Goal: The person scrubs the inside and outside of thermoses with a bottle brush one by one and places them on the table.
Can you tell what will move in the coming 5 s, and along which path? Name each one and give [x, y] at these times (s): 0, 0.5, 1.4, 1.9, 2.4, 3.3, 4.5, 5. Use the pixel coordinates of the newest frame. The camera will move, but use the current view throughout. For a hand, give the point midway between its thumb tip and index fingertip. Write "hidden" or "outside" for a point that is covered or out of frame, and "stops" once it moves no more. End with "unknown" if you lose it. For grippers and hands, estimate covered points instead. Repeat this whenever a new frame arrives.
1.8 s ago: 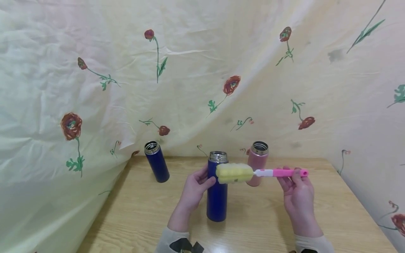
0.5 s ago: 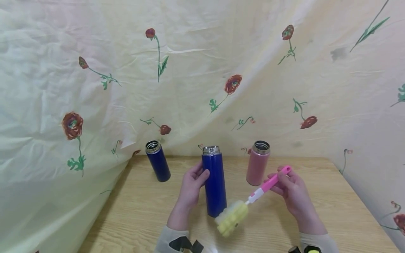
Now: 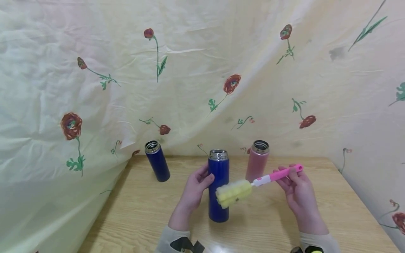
bottle brush with pink handle and yellow sponge: [260, 182] [266, 172] [265, 171] [263, 173] [257, 179] [255, 188] [267, 173] [270, 169]
left hand: [220, 168] [224, 172] [224, 173] [223, 171] [217, 167] [215, 164] [227, 176] [228, 176]
right hand: [297, 167] [306, 167] [306, 167] [300, 168] [293, 168] [288, 169] [306, 167] [310, 166]

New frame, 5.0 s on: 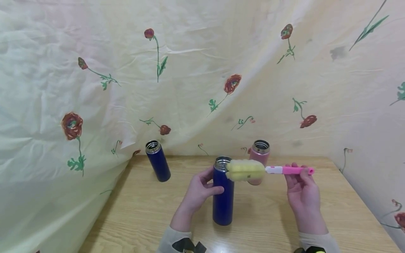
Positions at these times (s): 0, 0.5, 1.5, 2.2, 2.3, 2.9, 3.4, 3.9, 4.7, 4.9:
blue thermos: [223, 192] [222, 190] [220, 189] [222, 193] [223, 192] [224, 190] [213, 173] [210, 166] [214, 169] [215, 169]
bottle brush with pink handle and yellow sponge: [270, 169] [265, 175] [264, 182] [270, 171] [270, 170] [269, 171] [265, 185] [254, 199] [256, 195] [257, 196]
left hand: [229, 176] [225, 173] [223, 172] [231, 175] [232, 176] [227, 172] [215, 154] [212, 150] [215, 151] [216, 152]
right hand: [311, 166] [301, 167] [299, 167] [309, 167] [310, 167] [307, 168] [300, 173] [289, 188] [290, 186] [294, 185]

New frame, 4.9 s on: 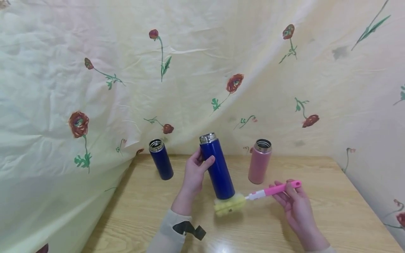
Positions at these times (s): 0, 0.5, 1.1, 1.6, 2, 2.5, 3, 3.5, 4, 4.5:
blue thermos: [217, 167] [217, 165] [232, 164] [235, 164] [233, 164] [234, 165] [230, 158] stops
bottle brush with pink handle and yellow sponge: [258, 195] [281, 192] [302, 195] [301, 195] [298, 195] [297, 193] [289, 189] [270, 180] [252, 183] [254, 179]
left hand: [218, 150] [220, 153] [237, 152] [243, 154] [243, 154] [244, 153] [235, 155] [170, 158] [163, 157] [165, 156]
right hand: [295, 183] [320, 182] [345, 189] [344, 190] [341, 189] [339, 186] [329, 180] [308, 167] [288, 167] [291, 164]

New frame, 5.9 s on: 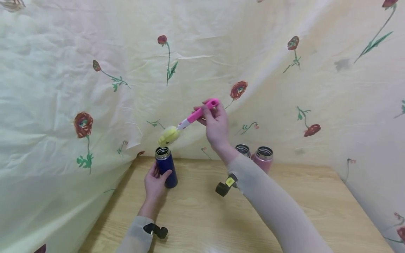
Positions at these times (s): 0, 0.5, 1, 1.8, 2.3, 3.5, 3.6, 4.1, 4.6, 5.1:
blue thermos: [166, 168] [167, 169] [166, 169] [166, 170] [167, 169] [166, 168] [167, 168] [166, 169] [170, 170] [198, 174]
bottle brush with pink handle and yellow sponge: [186, 123] [170, 126] [166, 132] [168, 134] [163, 137] [162, 149] [162, 150] [163, 150] [176, 154] [215, 168]
left hand: [170, 165] [170, 166] [170, 166] [170, 166] [170, 166] [169, 165] [170, 165] [170, 165] [178, 167] [203, 175]
right hand: [210, 104] [177, 107] [171, 113] [172, 113] [162, 118] [162, 137] [164, 140] [166, 143] [183, 146] [231, 163]

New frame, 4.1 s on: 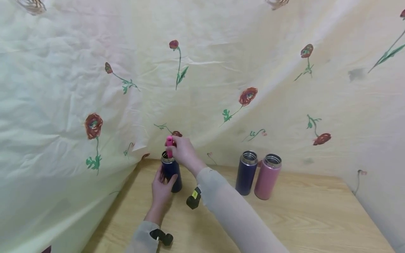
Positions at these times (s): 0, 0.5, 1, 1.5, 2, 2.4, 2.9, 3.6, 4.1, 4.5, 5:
blue thermos: [171, 172] [175, 174] [204, 180] [214, 183] [215, 186] [217, 188] [217, 188] [216, 191] [222, 193] [221, 190] [217, 186]
bottle brush with pink handle and yellow sponge: [170, 154] [183, 158] [223, 174] [235, 183] [243, 187] [248, 189] [260, 187] [247, 193] [238, 191] [238, 188] [241, 186]
left hand: [176, 169] [183, 171] [209, 181] [220, 184] [221, 187] [223, 189] [224, 189] [223, 192] [230, 194] [229, 192] [224, 187]
right hand: [173, 146] [190, 150] [239, 170] [263, 181] [271, 190] [280, 189] [301, 181] [276, 197] [253, 191] [256, 184] [268, 183]

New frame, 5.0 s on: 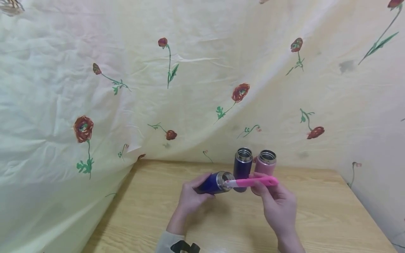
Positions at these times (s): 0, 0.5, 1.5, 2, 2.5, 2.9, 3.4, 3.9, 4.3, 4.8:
blue thermos: [213, 184] [213, 185] [207, 182] [206, 181] [217, 187] [217, 186] [211, 182] [209, 186] [208, 191] [203, 183]
bottle brush with pink handle and yellow sponge: [235, 183] [243, 184] [252, 182] [243, 180] [232, 187] [232, 185] [246, 181] [259, 186] [263, 195] [255, 185]
left hand: [220, 185] [220, 186] [215, 184] [215, 184] [223, 188] [222, 187] [218, 184] [216, 187] [215, 191] [211, 185]
right hand: [262, 180] [275, 184] [290, 180] [272, 180] [249, 187] [253, 183] [283, 177] [301, 184] [310, 199] [297, 186]

